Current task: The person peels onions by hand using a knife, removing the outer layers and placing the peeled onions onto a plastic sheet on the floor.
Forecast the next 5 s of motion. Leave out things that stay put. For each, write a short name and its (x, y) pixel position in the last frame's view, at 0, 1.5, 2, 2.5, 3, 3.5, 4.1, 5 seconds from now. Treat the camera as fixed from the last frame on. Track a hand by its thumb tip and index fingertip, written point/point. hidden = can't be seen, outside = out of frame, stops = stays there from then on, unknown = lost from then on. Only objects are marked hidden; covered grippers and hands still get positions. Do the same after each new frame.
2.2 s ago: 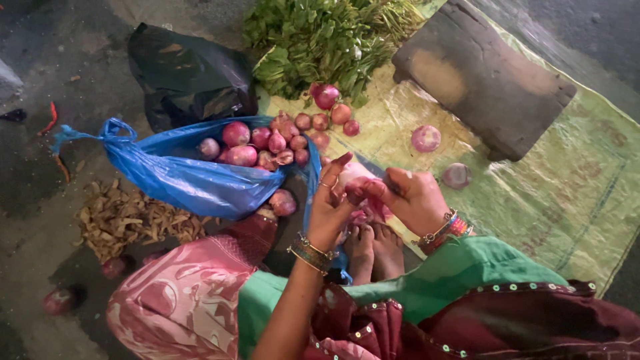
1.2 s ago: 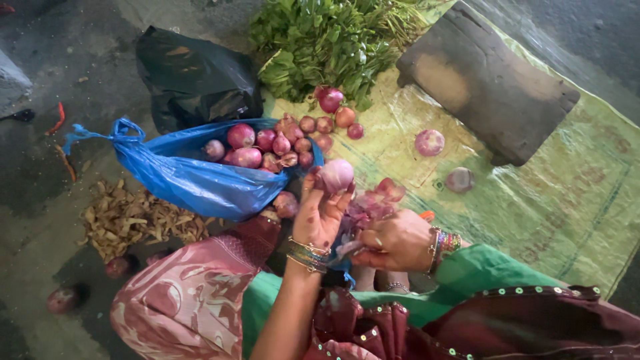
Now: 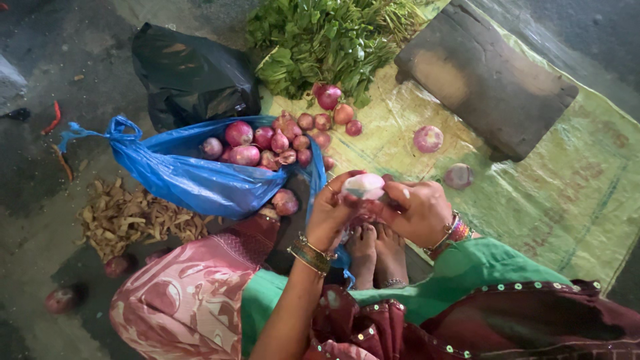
knife with orange handle: (388, 200) (374, 182) (378, 186) (395, 169) (398, 225) (379, 180) (466, 150) (410, 152)
pale purple onion: (363, 187) (359, 196) (363, 186) (386, 177) (351, 178) (352, 190) (455, 159) (443, 153)
left hand: (355, 196)/(360, 176) (376, 199)/(362, 177) (382, 187)/(350, 169) (383, 187)/(373, 159) (328, 176)/(342, 166) (316, 177)/(344, 168) (391, 222)/(398, 199) (257, 163)/(227, 155)
right hand: (366, 208)/(385, 201) (365, 225)/(389, 194) (381, 215)/(385, 189) (400, 175)/(400, 193) (375, 261)/(380, 238) (368, 218)/(381, 171) (446, 167)/(469, 147) (400, 159)/(411, 146)

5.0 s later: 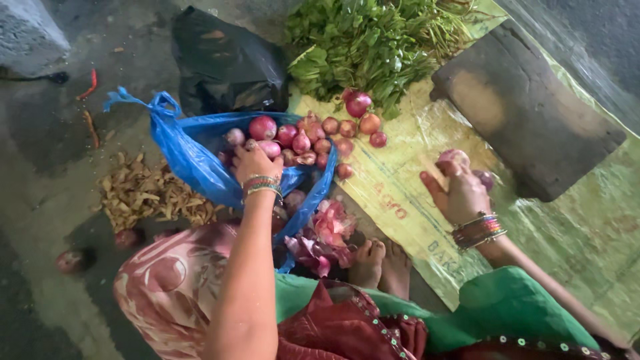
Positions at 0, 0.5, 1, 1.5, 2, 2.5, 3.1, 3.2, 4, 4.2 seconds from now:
knife with orange handle: (436, 170) (389, 173) (392, 199) (392, 206) (397, 192) (414, 226) (405, 204) (396, 218) (400, 207) (411, 230)
oval pink onion: (266, 150) (368, 187) (375, 218) (375, 214) (380, 205) (357, 181) (386, 197) (385, 196) (385, 203) (381, 198)
left hand: (281, 156)/(253, 144) (362, 203)/(359, 165) (387, 222)/(391, 202) (390, 221)/(386, 191) (370, 202)/(386, 175) (344, 192)/(342, 159) (377, 213)/(380, 174) (373, 212)/(376, 174) (366, 212)/(376, 177) (357, 205)/(369, 176)
right hand: (425, 176)/(438, 163) (399, 196)/(399, 189) (375, 245)/(411, 217) (380, 244)/(406, 227) (396, 209)/(397, 208) (383, 239)/(394, 224) (393, 212)/(413, 216) (383, 227)/(401, 225) (388, 220)/(411, 222) (371, 248)/(393, 237)

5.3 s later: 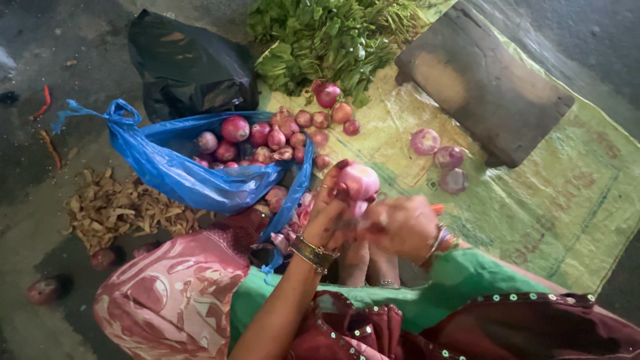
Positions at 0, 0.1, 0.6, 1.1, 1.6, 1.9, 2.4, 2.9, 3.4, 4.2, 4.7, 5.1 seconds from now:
knife with orange handle: (390, 224) (390, 236) (374, 175) (371, 200) (375, 183) (371, 186) (376, 170) (369, 215) (372, 174) (390, 218) (372, 173) (372, 231)
oval pink onion: (358, 183) (354, 181) (353, 184) (358, 184) (347, 181) (354, 184) (350, 182) (346, 179) (345, 179) (348, 178) (354, 181) (337, 178)
left hand: (343, 187)/(347, 161) (342, 186)/(342, 160) (349, 198)/(342, 158) (349, 205)/(347, 165) (342, 187)/(336, 155) (344, 200)/(339, 163) (343, 195)/(336, 156) (340, 192)/(329, 162) (349, 199)/(336, 155) (334, 186)/(340, 158) (352, 192)/(349, 160) (315, 178)/(323, 159)
right hand: (354, 235)/(369, 225) (352, 272)/(357, 256) (366, 198)/(388, 195) (365, 213)/(384, 208) (363, 201)/(382, 197) (365, 199)/(379, 195) (361, 197)/(391, 193) (352, 229)/(368, 222) (366, 195)/(377, 195) (365, 242)/(373, 231) (367, 191)/(372, 197) (338, 266)/(356, 248)

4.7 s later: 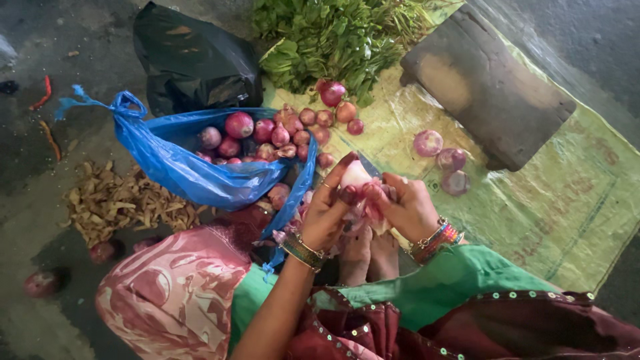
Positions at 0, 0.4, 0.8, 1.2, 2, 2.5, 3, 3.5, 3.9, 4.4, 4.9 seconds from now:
knife with orange handle: (374, 172) (372, 231) (350, 233) (365, 199) (362, 188) (375, 186) (375, 243) (358, 209) (365, 221) (384, 246) (379, 185)
oval pink onion: (356, 180) (340, 177) (319, 167) (330, 180) (347, 193) (358, 183) (326, 176) (335, 193) (346, 191) (315, 162) (349, 190)
left hand: (353, 191)/(351, 159) (316, 176)/(325, 157) (300, 173)/(320, 163) (316, 174)/(329, 161) (363, 196)/(350, 174) (365, 186)/(352, 164) (311, 173)/(328, 165) (308, 172)/(337, 173) (324, 173)/(347, 175) (311, 156)/(309, 144) (333, 177)/(351, 174)
right hand: (369, 190)/(373, 196) (338, 264)/(356, 247) (345, 255)/(353, 233) (348, 230)/(376, 210) (355, 218)/(374, 203) (369, 194)/(384, 202) (346, 268)/(361, 249) (348, 228)/(369, 219) (345, 227)/(368, 228) (349, 261)/(354, 244) (365, 202)/(376, 192)

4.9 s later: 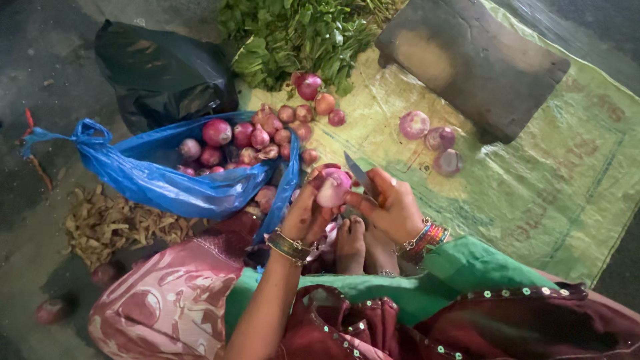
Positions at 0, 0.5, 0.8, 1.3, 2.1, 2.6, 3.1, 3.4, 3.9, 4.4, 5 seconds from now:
knife with orange handle: (363, 178) (374, 166) (356, 187) (354, 189) (357, 244) (387, 238) (415, 235) (417, 235) (408, 234) (365, 229) (362, 169)
oval pink onion: (332, 187) (286, 200) (278, 183) (327, 195) (309, 184) (342, 150) (414, 152) (404, 149) stops
round red onion: (217, 132) (217, 132) (217, 132) (217, 132) (217, 132) (217, 132) (217, 132) (217, 132) (213, 131) (228, 133) (338, 188)
peeled light pink onion: (414, 125) (414, 125) (414, 125) (414, 125) (414, 125) (414, 125) (414, 125) (396, 119) (391, 124) stops
left hand: (317, 176)/(336, 170) (263, 167)/(307, 158) (250, 167)/(289, 163) (308, 172)/(329, 183) (288, 173)/(314, 172) (354, 152)/(353, 139) (419, 161)/(424, 143) (386, 130)/(389, 125) (233, 130)/(212, 116) (209, 130)/(223, 123) (356, 195)/(354, 166)
right hand: (350, 198)/(361, 186) (359, 189)/(365, 176) (346, 206)/(351, 197) (342, 204)/(363, 203) (335, 269)/(337, 257) (357, 263)/(350, 247) (375, 259)/(371, 252) (375, 256)/(372, 251) (363, 270)/(362, 253) (355, 239)/(359, 224) (350, 215)/(378, 187)

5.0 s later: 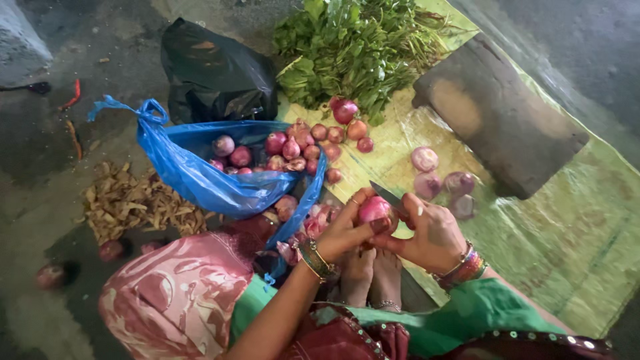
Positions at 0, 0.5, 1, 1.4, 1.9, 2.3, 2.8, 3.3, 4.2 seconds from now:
knife with orange handle: (392, 198) (385, 196) (402, 209) (400, 215) (395, 219) (385, 204) (374, 269) (386, 205) (372, 238)
round red onion: (375, 212) (374, 206) (379, 202) (376, 212) (370, 220) (373, 222) (345, 195) (366, 210) (363, 207)
left hand: (382, 222)/(382, 193) (379, 216)/(371, 185) (355, 184)/(368, 174) (282, 196)/(266, 181) (333, 212)/(335, 179) (374, 225)/(372, 202) (316, 192)/(333, 180) (361, 223)/(362, 187) (345, 207)/(351, 182)
right hand: (374, 240)/(405, 218) (373, 234)/(400, 219) (396, 209)/(395, 225) (396, 212)/(400, 235) (390, 223)/(389, 233) (393, 213)/(392, 210) (359, 288)/(373, 268) (379, 223)/(391, 225) (360, 256)/(378, 243)

